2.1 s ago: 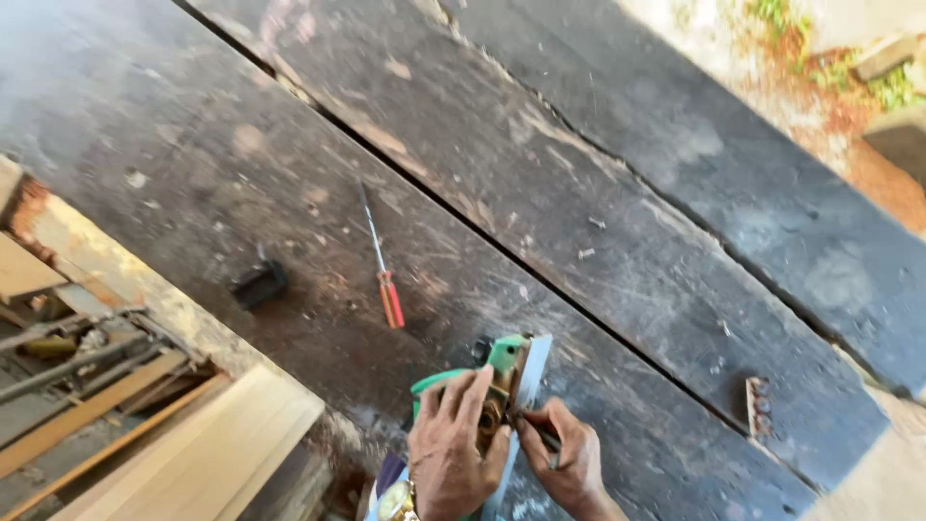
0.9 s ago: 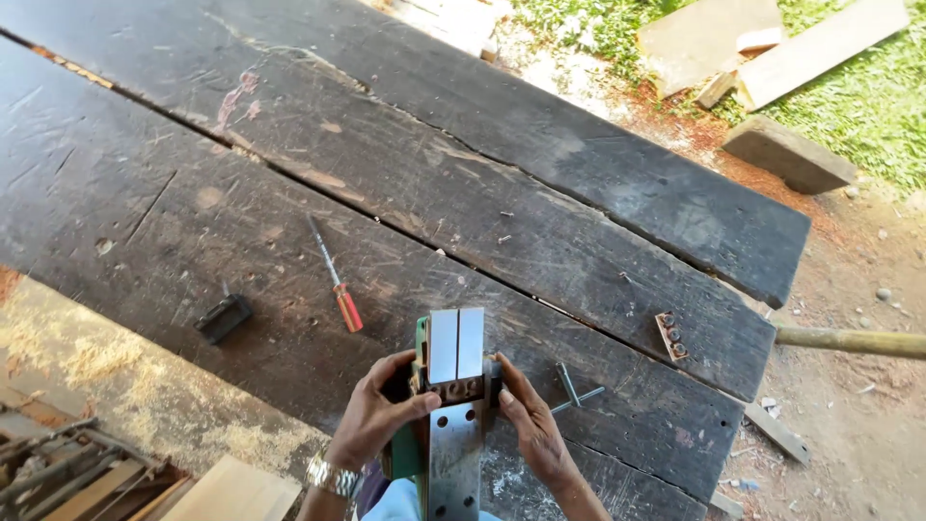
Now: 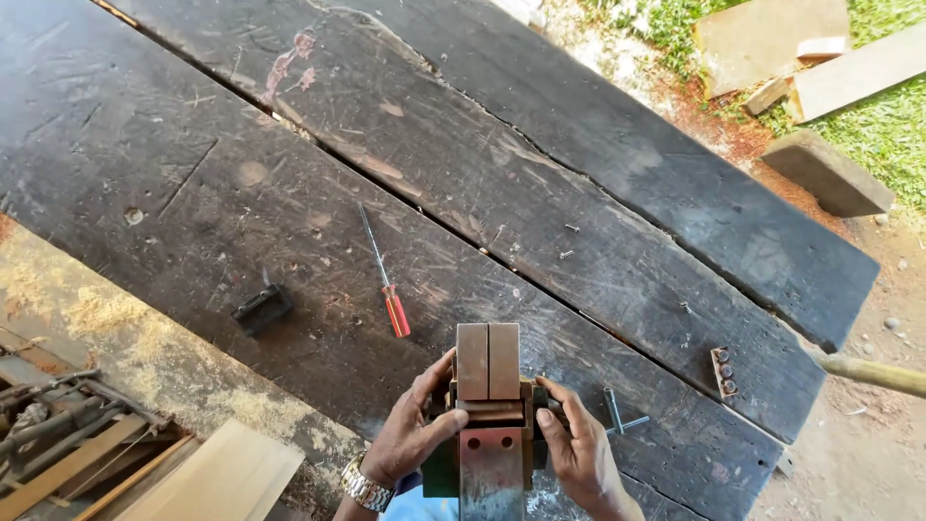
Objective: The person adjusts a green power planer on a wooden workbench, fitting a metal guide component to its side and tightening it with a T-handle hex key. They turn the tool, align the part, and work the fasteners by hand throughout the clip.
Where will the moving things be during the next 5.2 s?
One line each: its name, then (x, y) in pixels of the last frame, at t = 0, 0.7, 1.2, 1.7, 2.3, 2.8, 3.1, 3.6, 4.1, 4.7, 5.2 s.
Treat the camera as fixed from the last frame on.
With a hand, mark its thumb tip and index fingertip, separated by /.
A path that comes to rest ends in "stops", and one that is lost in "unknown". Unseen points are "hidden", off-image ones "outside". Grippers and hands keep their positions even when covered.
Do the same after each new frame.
planer blade with slotted holder: hidden (560, 421) (598, 418) (493, 434) (489, 423) (492, 420) stops
left hand: (461, 412)/(453, 351) (463, 401)/(454, 352) (456, 406)/(442, 358) (466, 451)/(450, 447) (464, 442)/(450, 432) (462, 428)/(458, 417) (461, 429)/(456, 421) (447, 440)/(459, 424) (449, 443)/(460, 430) (456, 443)/(464, 427) (450, 447)/(462, 430)
right hand: (543, 410)/(542, 381) (556, 430)/(583, 430) (613, 438)/(622, 439) (520, 451)/(530, 451) (518, 441)/(527, 441) (524, 431)/(530, 433) (524, 436)/(531, 427) (525, 445)/(528, 420) stops

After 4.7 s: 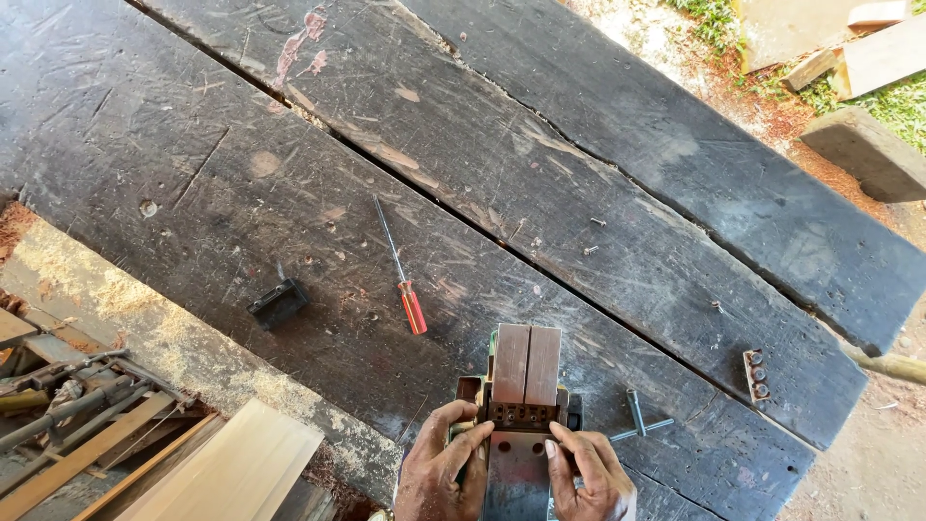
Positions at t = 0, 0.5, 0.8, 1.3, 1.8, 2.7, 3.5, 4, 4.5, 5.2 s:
three-hole metal clamp plate: (757, 375) (757, 375) (757, 375) (757, 375) (757, 375) (533, 449) (516, 459) (518, 438) (522, 411) (522, 413)
left hand: (480, 446)/(488, 430) (473, 450)/(485, 432) (477, 448)/(485, 428) (474, 450)/(484, 430) (471, 444)/(466, 419) (443, 429)/(441, 401) (493, 471)/(482, 441) (488, 455)/(475, 438) (492, 423)/(482, 408) (485, 404)/(461, 370)
right hand: (552, 444)/(555, 425) (550, 445)/(554, 422) (547, 446)/(551, 422) (552, 443)/(553, 425) (688, 391)/(689, 384) (573, 451)/(550, 430) (532, 480)/(543, 462) (539, 451)/(557, 439) (557, 417)/(565, 415) (688, 328)/(696, 318)

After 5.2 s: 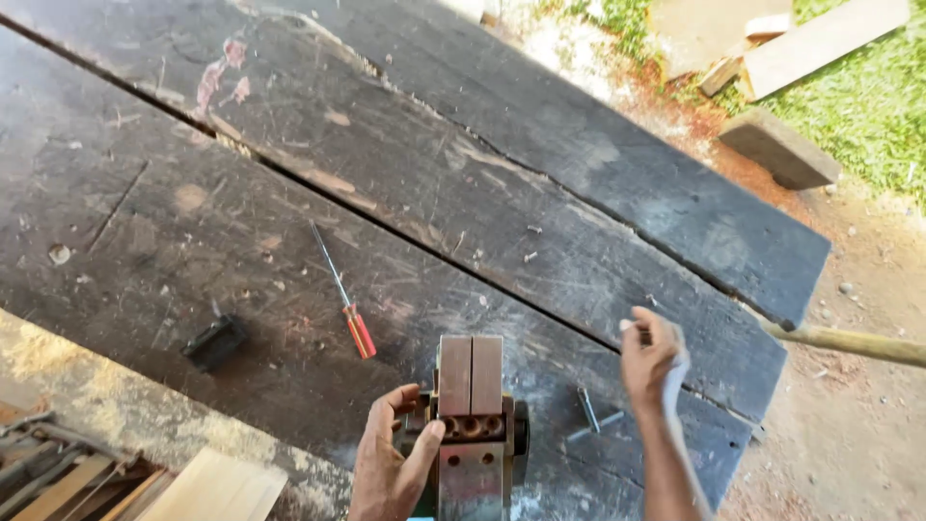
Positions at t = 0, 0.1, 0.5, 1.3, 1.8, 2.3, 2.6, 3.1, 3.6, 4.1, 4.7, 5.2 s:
small metal bolt: (653, 301) (653, 301) (602, 336) (497, 430) (491, 426) (492, 432) stops
left hand: (435, 422)/(411, 390) (438, 425)/(417, 386) (441, 424)/(422, 377) (452, 425)/(441, 378) (452, 426)/(441, 379) (450, 424)/(442, 379) (451, 426)/(440, 370) stops
right hand: (626, 326)/(632, 316) (639, 311)/(656, 299) (613, 329)/(606, 322) (509, 434)/(507, 419) (489, 429)/(513, 426) (501, 440)/(500, 422) (492, 440)/(512, 430) (495, 438)/(510, 430) stops

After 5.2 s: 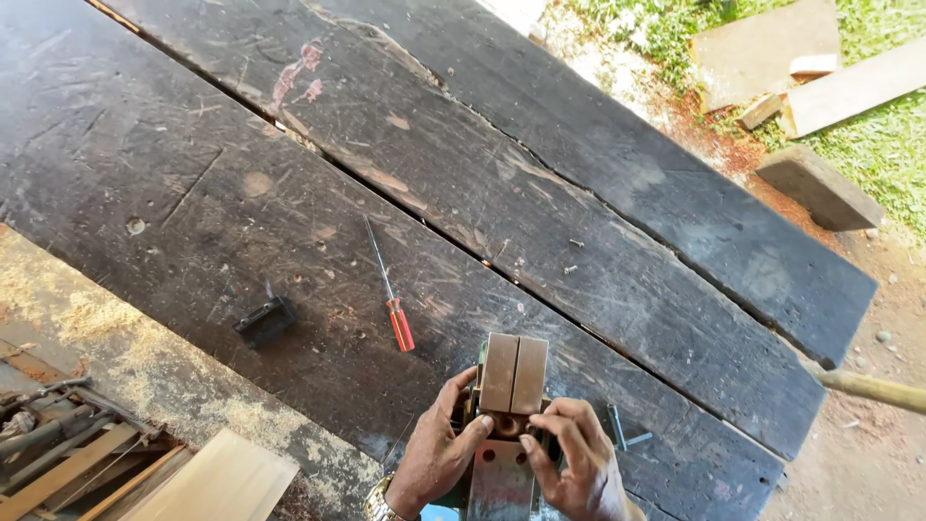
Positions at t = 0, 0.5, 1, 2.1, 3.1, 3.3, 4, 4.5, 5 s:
right hand: (527, 431)/(540, 426) (529, 429)/(537, 419) (529, 433)/(534, 420) (529, 437)/(538, 425) (528, 435)/(536, 422) (527, 433)/(534, 423) (530, 433)/(534, 422) (530, 432)/(534, 420) (561, 273)/(572, 266)

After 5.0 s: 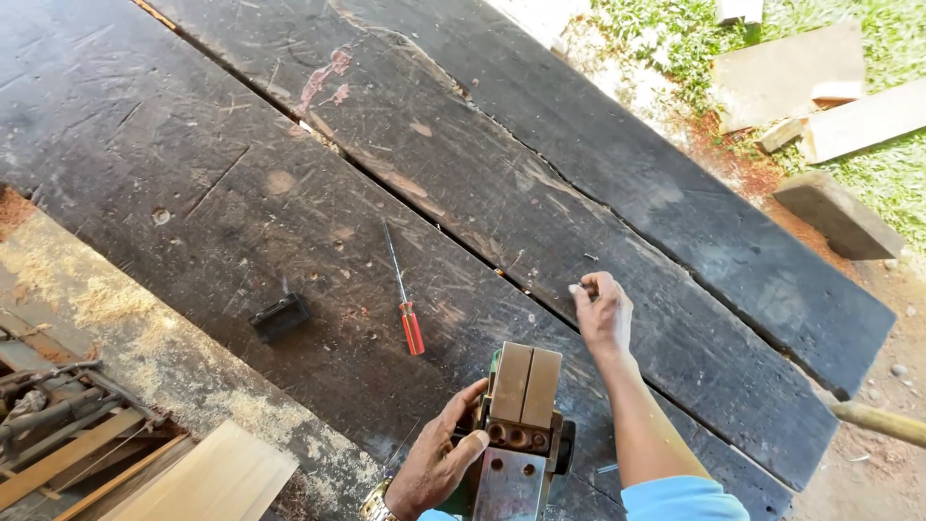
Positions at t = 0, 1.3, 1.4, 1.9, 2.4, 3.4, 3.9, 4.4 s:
three-hole metal clamp plate: (517, 436) (502, 437) (500, 440) (512, 436) (506, 435) (493, 433) hidden hidden
small metal bolt: (580, 287) hidden hidden hidden (494, 440) (469, 448) (462, 457) (472, 453)
left hand: (479, 435)/(487, 380) (466, 433)/(472, 385) (465, 432)/(471, 385) (477, 431)/(486, 383) (484, 434)/(484, 385) (480, 438)/(480, 387) (474, 452)/(473, 394) (471, 455)/(473, 397)
right hand: (576, 289)/(588, 283) outside outside outside (518, 451)/(513, 435) (493, 453)/(493, 436) (475, 456)/(493, 446) (487, 454)/(504, 442)

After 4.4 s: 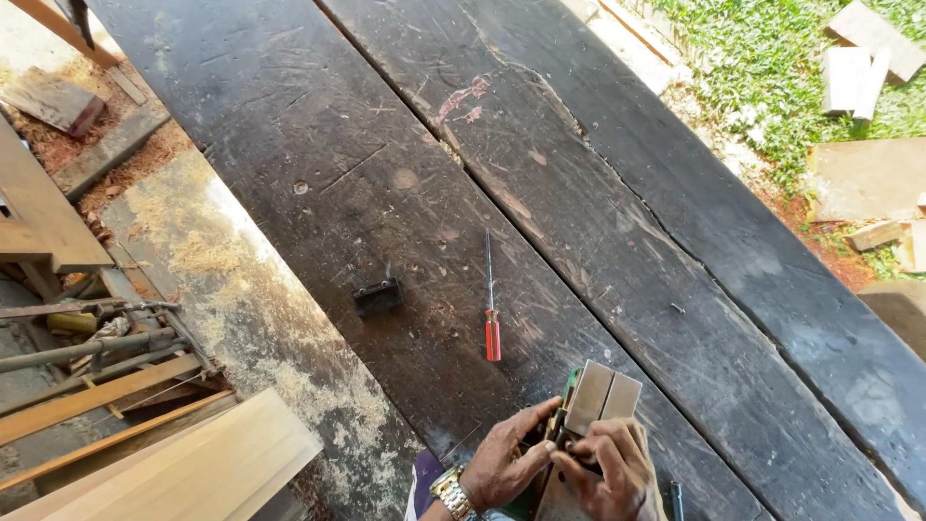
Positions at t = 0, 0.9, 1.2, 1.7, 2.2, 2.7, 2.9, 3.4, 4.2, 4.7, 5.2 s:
green power planer: (582, 454) (583, 428) (586, 427) (581, 433) (576, 449) stops
left hand: (551, 450)/(556, 399) (544, 440)/(547, 399) (544, 433)/(545, 396) (544, 442)/(547, 398) (551, 438)/(555, 394) stops
right hand: (560, 455)/(581, 447) (564, 443)/(580, 446) (581, 435)/(589, 443) (555, 445)/(577, 450) (554, 444)/(574, 443) (558, 445)/(572, 440) (562, 444)/(574, 441) (562, 444)/(573, 440) (563, 448)/(572, 438) stops

